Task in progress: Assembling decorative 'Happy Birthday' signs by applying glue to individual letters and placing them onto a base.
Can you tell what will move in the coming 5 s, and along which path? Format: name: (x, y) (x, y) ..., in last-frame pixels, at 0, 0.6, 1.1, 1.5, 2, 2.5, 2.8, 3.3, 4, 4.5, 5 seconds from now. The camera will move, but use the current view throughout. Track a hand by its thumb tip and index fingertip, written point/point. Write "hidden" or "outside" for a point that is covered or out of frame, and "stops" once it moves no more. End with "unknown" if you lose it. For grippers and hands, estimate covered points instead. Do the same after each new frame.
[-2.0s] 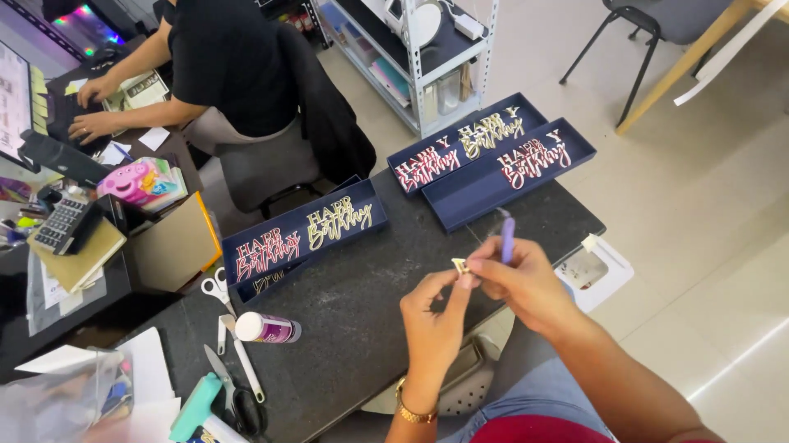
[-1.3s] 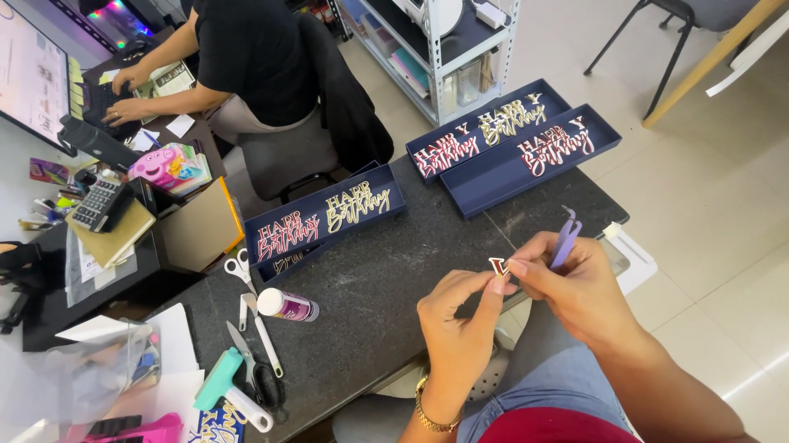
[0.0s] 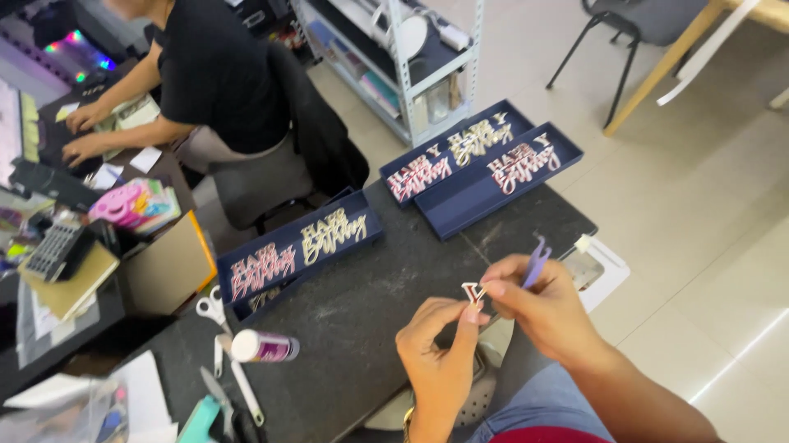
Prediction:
purple tweezers: (536, 263) (521, 268) (513, 277) (518, 274) (447, 291) (449, 294) (448, 295) (455, 309) (538, 226) (489, 216) (491, 220)
long navy box tray: (498, 180) (498, 180) (498, 180) (498, 180) (498, 180) (498, 180) (498, 180) (501, 174) (434, 298) (395, 337) (397, 338)
red and white Happy Birthday cutouts: (524, 166) (524, 166) (524, 166) (524, 166) (524, 166) (524, 166) (524, 166) (524, 166) (463, 278) (421, 316) (426, 314)
small white-backed letter Y: (542, 140) (542, 140) (542, 140) (542, 140) (542, 140) (542, 140) (542, 140) (542, 140) (485, 248) (444, 284) (450, 282)
left hand: (473, 305)/(485, 313) (461, 293)/(465, 295) (455, 294)/(458, 294) (458, 284)/(461, 286) (341, 222)/(338, 220) (346, 208)/(336, 216) (324, 225)/(332, 220) (472, 224)/(462, 198) (389, 366)/(393, 353) (363, 397)/(358, 385) (417, 342)/(395, 335)
right hand: (490, 283)/(485, 285) (471, 285)/(471, 296) (465, 295)/(462, 292) (477, 290)/(476, 288) (449, 292)/(448, 285) (450, 294)/(450, 292) (450, 296)/(450, 294) (450, 301)/(457, 306) (534, 232)/(535, 224) (502, 222)/(498, 211) (442, 298)/(446, 286)

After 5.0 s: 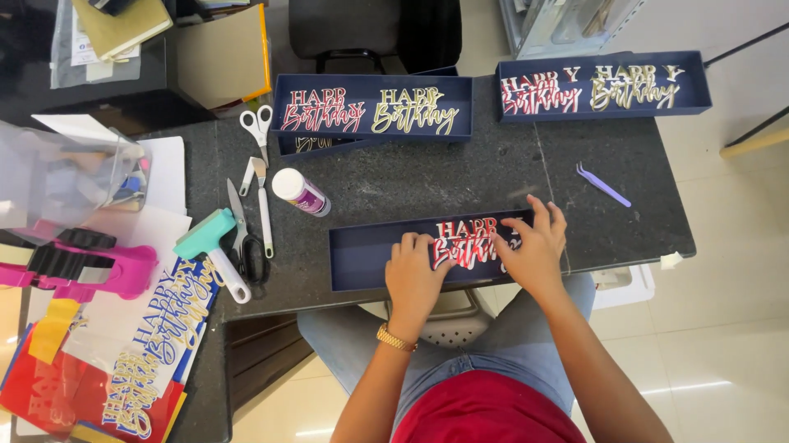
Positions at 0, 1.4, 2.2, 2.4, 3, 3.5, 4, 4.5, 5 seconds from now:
long navy box tray: (434, 250) (434, 250) (434, 250) (434, 250) (434, 250) (434, 250) (434, 250) (448, 249) (466, 181)
red and white Happy Birthday cutouts: (470, 244) (461, 247) (461, 248) (465, 248) (471, 238) (450, 239) (413, 233) (378, 238) (368, 259)
small white-backed letter Y: (514, 226) (514, 226) (514, 226) (514, 226) (514, 226) (514, 226) (514, 226) (519, 221) (533, 240)
left hand: (451, 265)/(433, 247) (447, 268)/(439, 239) (448, 272)/(437, 244) (436, 262)/(432, 246) (428, 233)/(437, 228) (431, 247)/(427, 233) (397, 247)/(392, 235) (364, 253)/(357, 241) (349, 276)/(344, 254)
right hand: (496, 237)/(505, 228) (482, 236)/(490, 228) (477, 244)/(480, 232) (481, 239)/(478, 224) (490, 228)/(489, 211) (525, 210)/(529, 202) (515, 238)/(519, 224) (543, 219)/(550, 214) (570, 179)/(577, 171)

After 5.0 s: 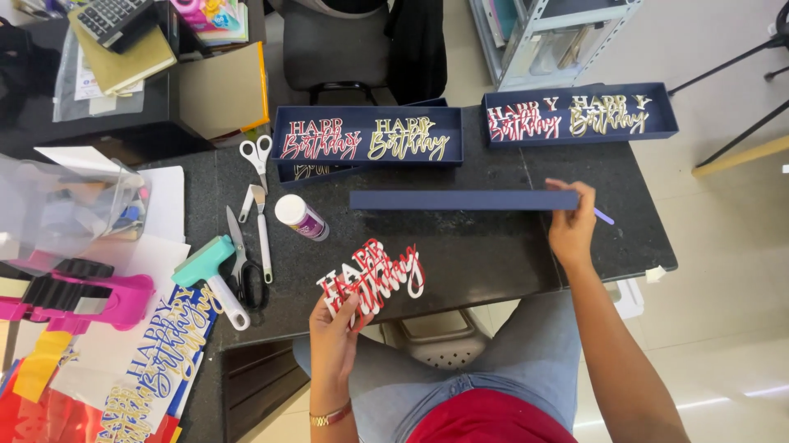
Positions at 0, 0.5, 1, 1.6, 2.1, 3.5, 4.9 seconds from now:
purple tweezers: (603, 215) (603, 215) (603, 215) (603, 215) (603, 215) (603, 215) (583, 206)
long navy box tray: (464, 201) (470, 205) (531, 99) (382, 81) (372, 117) (370, 123) (370, 123)
red and white Happy Birthday cutouts: (371, 278) (372, 292) (401, 288) (390, 297) (385, 296) (430, 232) (536, 171)
small white-backed letter Y: (527, 256) (543, 276) stops
left hand: (354, 295)/(347, 274) (355, 307)/(348, 287) (385, 299)/(383, 285) (375, 310)/(374, 298) (369, 307)/(367, 296) (413, 241)/(407, 227) (434, 190)/(415, 170)
right hand: (560, 197)/(566, 189) (568, 211)/(574, 204) (584, 186)/(609, 176) (476, 95)/(487, 93) (438, 56)/(451, 48) (783, 230)/outside (573, 190)/(571, 196)

